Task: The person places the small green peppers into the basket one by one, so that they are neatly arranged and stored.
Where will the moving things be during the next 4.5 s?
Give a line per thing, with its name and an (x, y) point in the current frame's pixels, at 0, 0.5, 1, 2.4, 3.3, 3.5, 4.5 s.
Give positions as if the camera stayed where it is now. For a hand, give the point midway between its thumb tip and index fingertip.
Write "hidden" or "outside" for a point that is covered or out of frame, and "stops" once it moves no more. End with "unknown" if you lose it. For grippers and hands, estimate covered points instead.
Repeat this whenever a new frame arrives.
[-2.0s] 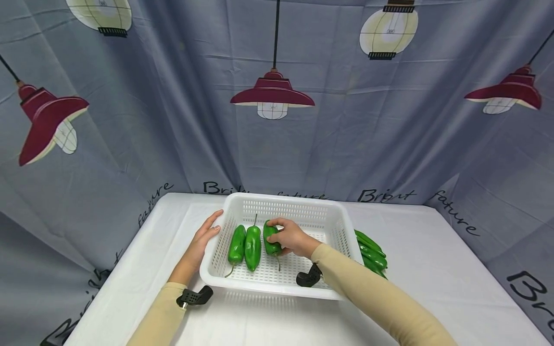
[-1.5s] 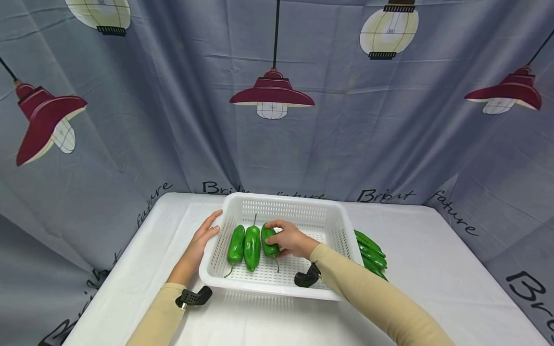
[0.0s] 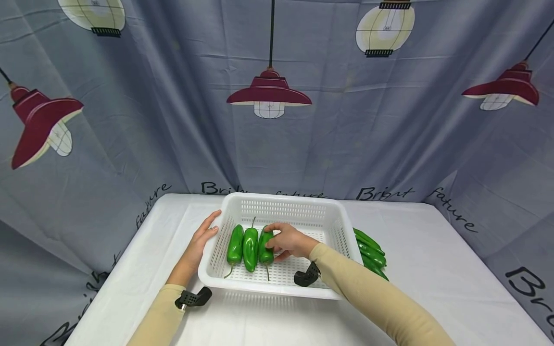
long pointed green pepper: hidden hidden (385, 297) (385, 297) (382, 297) (382, 299) (376, 306)
right hand: (269, 240) (280, 223) (325, 202) (388, 257) (383, 268) (380, 271) (369, 284)

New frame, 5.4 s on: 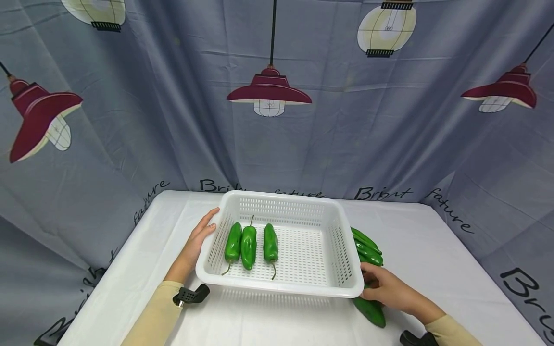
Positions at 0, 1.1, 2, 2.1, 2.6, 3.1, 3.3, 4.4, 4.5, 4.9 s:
long pointed green pepper: (368, 306) (377, 294) (378, 246) (373, 242) (338, 232) (315, 233) (308, 234) (287, 242) (287, 243) (284, 249)
right hand: (359, 282) (378, 275) (382, 229) (377, 225) (342, 217) (320, 218) (313, 218) (292, 227) (291, 228) (287, 236)

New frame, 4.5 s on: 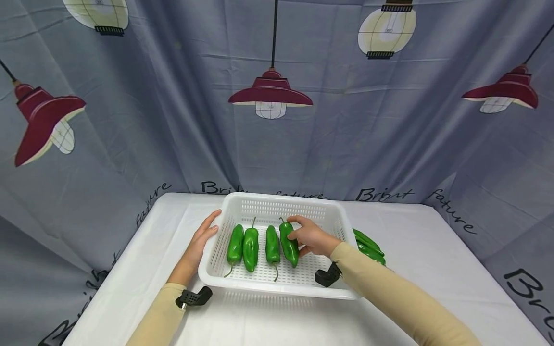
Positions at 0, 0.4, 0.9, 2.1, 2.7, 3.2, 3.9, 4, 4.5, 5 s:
long pointed green pepper: (289, 244) (286, 251) (279, 252) stops
right hand: (293, 229) (289, 237) (283, 239) (283, 237) (301, 216) (341, 201) (378, 212) (379, 217) (377, 235) (370, 243)

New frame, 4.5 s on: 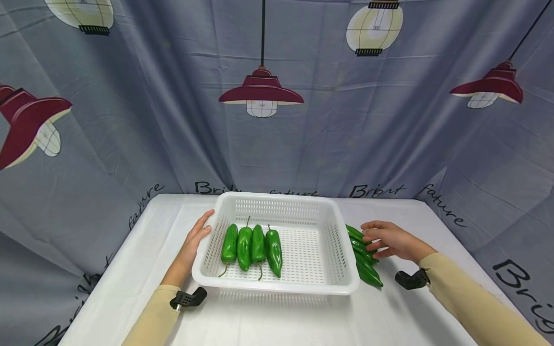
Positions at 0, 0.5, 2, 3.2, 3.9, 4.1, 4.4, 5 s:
long-stemmed green pepper: (367, 272) (367, 272) (365, 273) (364, 273) (365, 264) (366, 259) (366, 251) (361, 231)
right hand: (369, 231) (363, 239) (354, 262) (348, 264) (360, 253) (365, 250) (368, 243) (364, 220)

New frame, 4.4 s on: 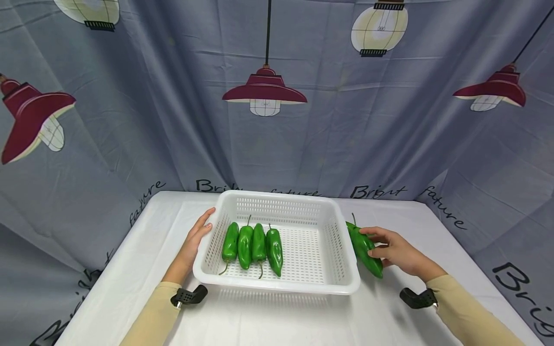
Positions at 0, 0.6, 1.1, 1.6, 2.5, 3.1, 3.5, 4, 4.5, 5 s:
long-stemmed green pepper: (366, 252) (362, 231) (337, 227) (316, 230) (300, 233) (293, 237) (292, 241) (290, 244) (287, 248) (287, 248)
right hand: (369, 243) (366, 221) (341, 217) (318, 221) (302, 225) (295, 229) (292, 233) (291, 239) stops

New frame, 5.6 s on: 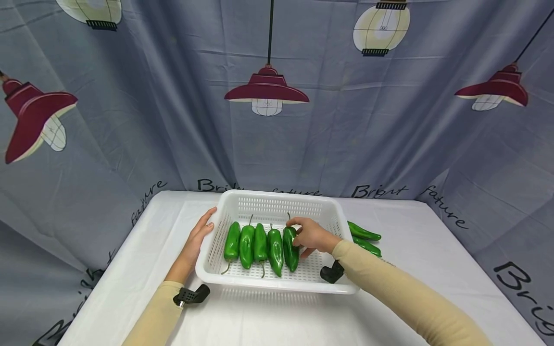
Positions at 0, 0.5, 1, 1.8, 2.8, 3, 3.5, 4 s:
plump green pepper: (367, 248) (367, 248) (367, 248) (367, 248) (367, 253) (366, 254) (366, 255) (366, 260)
right hand: (296, 236) (318, 212) (357, 192) (365, 211) (362, 234) (360, 240) (359, 246) (355, 254)

